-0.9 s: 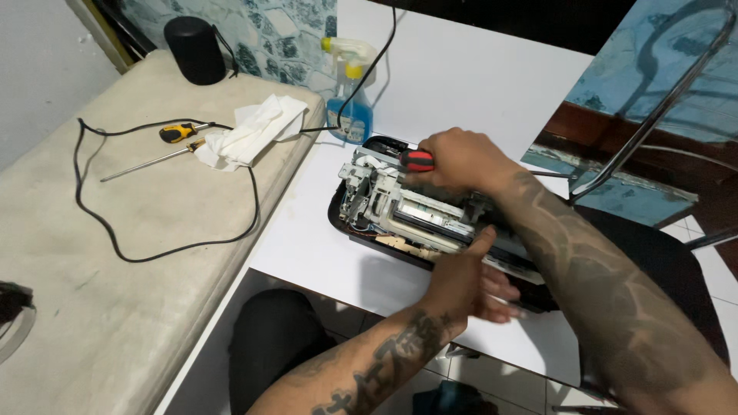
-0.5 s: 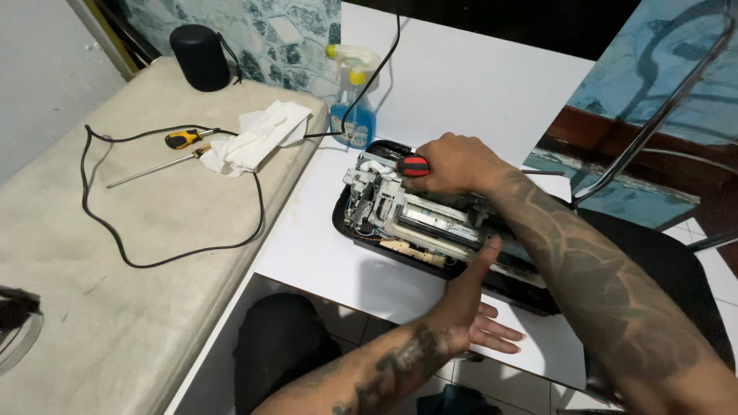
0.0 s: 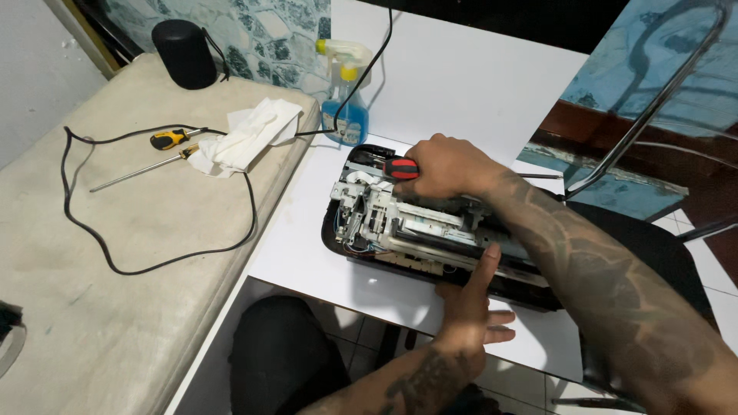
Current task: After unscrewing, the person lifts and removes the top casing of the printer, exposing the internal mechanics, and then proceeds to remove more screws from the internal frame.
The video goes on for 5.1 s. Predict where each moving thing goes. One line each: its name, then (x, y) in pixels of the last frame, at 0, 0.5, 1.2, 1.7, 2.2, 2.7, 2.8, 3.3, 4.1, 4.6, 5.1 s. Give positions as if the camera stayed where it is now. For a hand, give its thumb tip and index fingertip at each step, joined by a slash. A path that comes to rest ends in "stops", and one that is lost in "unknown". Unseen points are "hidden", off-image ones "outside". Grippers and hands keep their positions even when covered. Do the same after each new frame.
opened inkjet printer: (442, 228) (446, 232) (482, 271) (459, 275) (450, 254) (451, 236) (453, 236) (455, 239) (459, 234) stops
long screwdriver with red and black handle: (411, 168) (420, 176) (472, 169) (591, 261) (570, 292) (565, 281) (567, 281) (570, 294) outside (465, 356) (525, 262)
left hand: (492, 250)/(476, 279) (501, 257)/(439, 297) (459, 282)/(449, 291) (466, 203)/(446, 222) (455, 173)/(456, 193) (467, 173)/(458, 181) (469, 172)/(460, 183) (462, 176)/(446, 184) (464, 157)/(436, 151) (385, 275)/(387, 258) (365, 270)/(351, 242)
right hand: (395, 192)/(418, 183) (400, 201)/(430, 192) (446, 190)/(479, 192) (541, 197)/(540, 208) (548, 236)/(536, 241) (550, 234)/(542, 234) (549, 233)/(539, 234) (559, 246)/(540, 237) outside (466, 391)/(462, 368) (491, 273)/(520, 275)

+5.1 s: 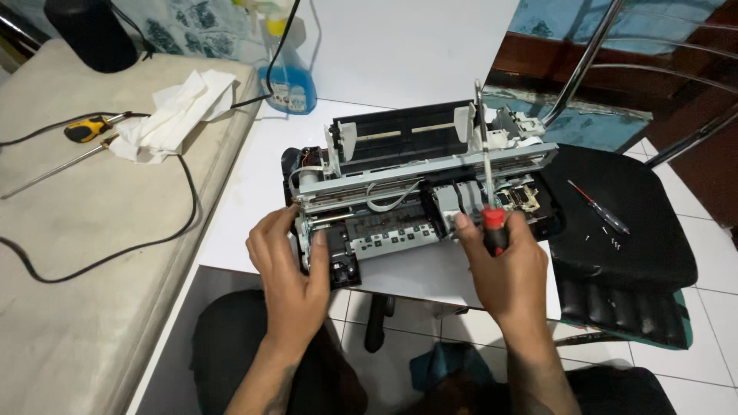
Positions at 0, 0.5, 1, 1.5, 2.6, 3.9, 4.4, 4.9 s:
long screwdriver with red and black handle: (491, 205) (384, 261) (456, 296) (455, 280) (453, 274) (449, 275) (460, 292) (469, 283)
gray ink cartridge carriage: (459, 204) (357, 226) stops
left hand: (319, 236)/(299, 209) (308, 257)/(288, 208) (409, 259)/(399, 209) (361, 144)/(355, 115) (360, 138)/(349, 110) (363, 136)/(351, 96) (448, 263)/(464, 243) (459, 258)/(453, 262)
right hand: (457, 221)/(489, 220) (375, 283)/(390, 247) (465, 321)/(458, 307) (461, 298)/(450, 285) (461, 293)/(452, 285) (463, 291)/(456, 279) (448, 294)/(462, 270) (461, 309)/(481, 286)

